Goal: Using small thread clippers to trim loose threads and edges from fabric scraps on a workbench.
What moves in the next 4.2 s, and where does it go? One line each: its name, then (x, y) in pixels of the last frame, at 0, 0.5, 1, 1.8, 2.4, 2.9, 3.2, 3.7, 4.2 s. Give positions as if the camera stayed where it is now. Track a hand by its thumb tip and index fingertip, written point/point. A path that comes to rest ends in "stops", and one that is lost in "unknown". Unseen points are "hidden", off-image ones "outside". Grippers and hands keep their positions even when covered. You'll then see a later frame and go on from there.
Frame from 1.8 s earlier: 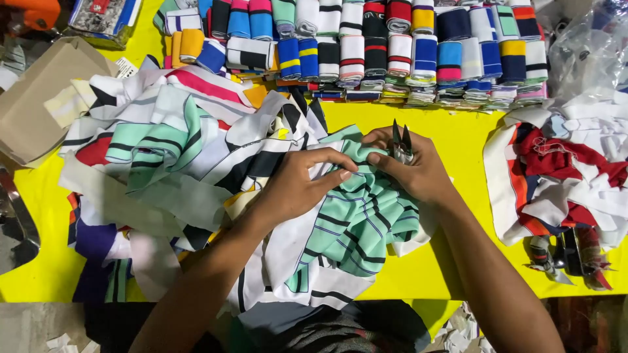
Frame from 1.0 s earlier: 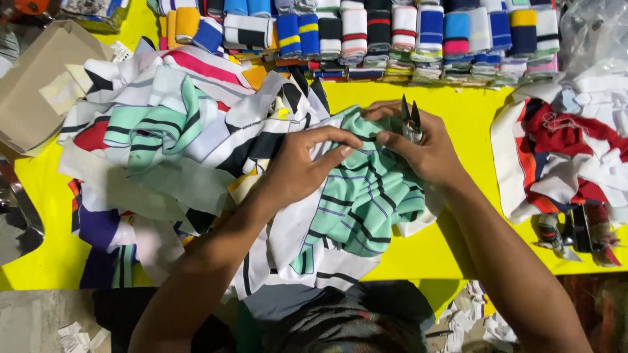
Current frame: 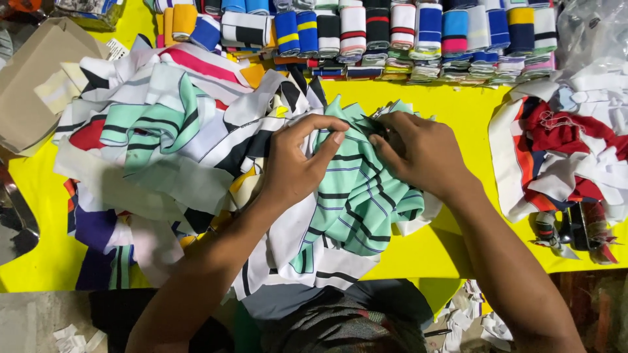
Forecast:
small thread clippers: (381, 130) (408, 140) (408, 140) (404, 128) (385, 137) (384, 140) stops
left hand: (342, 132)/(349, 127) (340, 132)/(349, 119) (343, 135)/(351, 123) (347, 140)/(352, 133) (346, 140)/(349, 127) (349, 144)/(356, 126) stops
right hand: (375, 142)/(377, 119) (384, 199)/(391, 158) unknown

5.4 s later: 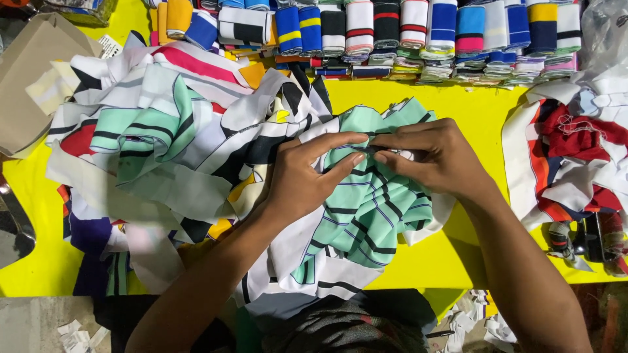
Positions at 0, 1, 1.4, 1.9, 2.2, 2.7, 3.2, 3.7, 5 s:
right hand: (378, 155)/(362, 138) (374, 157)/(358, 137) (373, 157)/(357, 137) (372, 158)/(356, 138) (372, 160)/(356, 139) (375, 157)/(359, 134) (381, 153)/(366, 132) (384, 153)/(369, 131) (395, 157)/(377, 138)

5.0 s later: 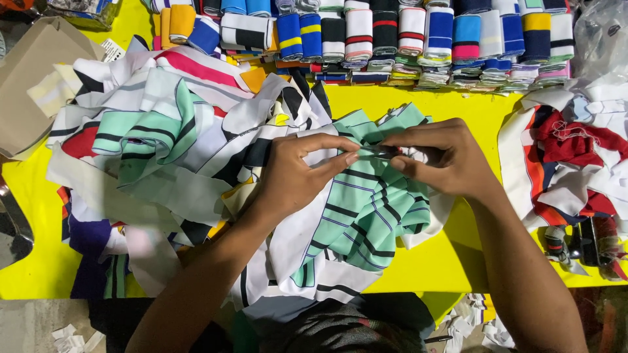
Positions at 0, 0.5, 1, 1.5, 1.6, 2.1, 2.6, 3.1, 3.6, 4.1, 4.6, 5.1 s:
right hand: (394, 161)/(377, 142) (386, 159)/(369, 141) (383, 160)/(365, 141) (379, 158)/(362, 141) (379, 158)/(362, 141) (379, 158)/(362, 141) (380, 156)/(362, 139) (379, 157)/(363, 139) (377, 158)/(362, 141) stops

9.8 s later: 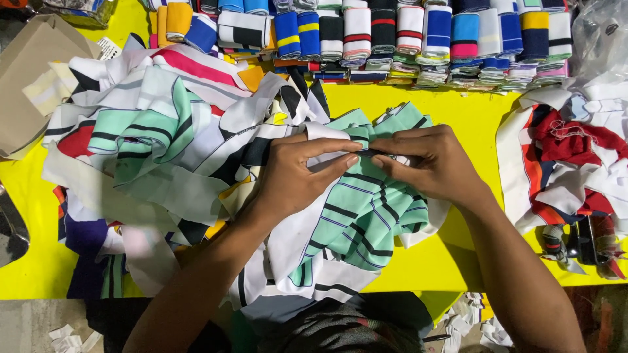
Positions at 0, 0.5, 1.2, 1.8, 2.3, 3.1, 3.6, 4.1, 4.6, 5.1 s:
left hand: (355, 155)/(362, 145) (356, 157)/(362, 143) (356, 157)/(362, 139) (356, 161)/(364, 143) (355, 161)/(364, 144) (359, 162)/(369, 142) (361, 164)/(370, 144) stops

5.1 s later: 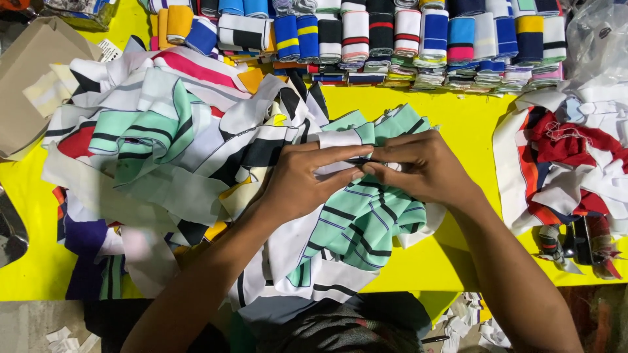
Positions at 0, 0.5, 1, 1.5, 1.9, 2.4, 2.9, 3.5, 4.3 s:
small thread clippers: (378, 164) (377, 164) (375, 163) (373, 165) (375, 166) (374, 166) (368, 167) (367, 168) (364, 170)
right hand: (366, 168)/(350, 150) (367, 170)/(350, 153) (366, 168)/(351, 149) (364, 168)/(347, 155) (363, 170)/(349, 160) (363, 171)/(348, 165) (359, 172)/(344, 164) (358, 174)/(344, 164) (354, 177)/(341, 162)

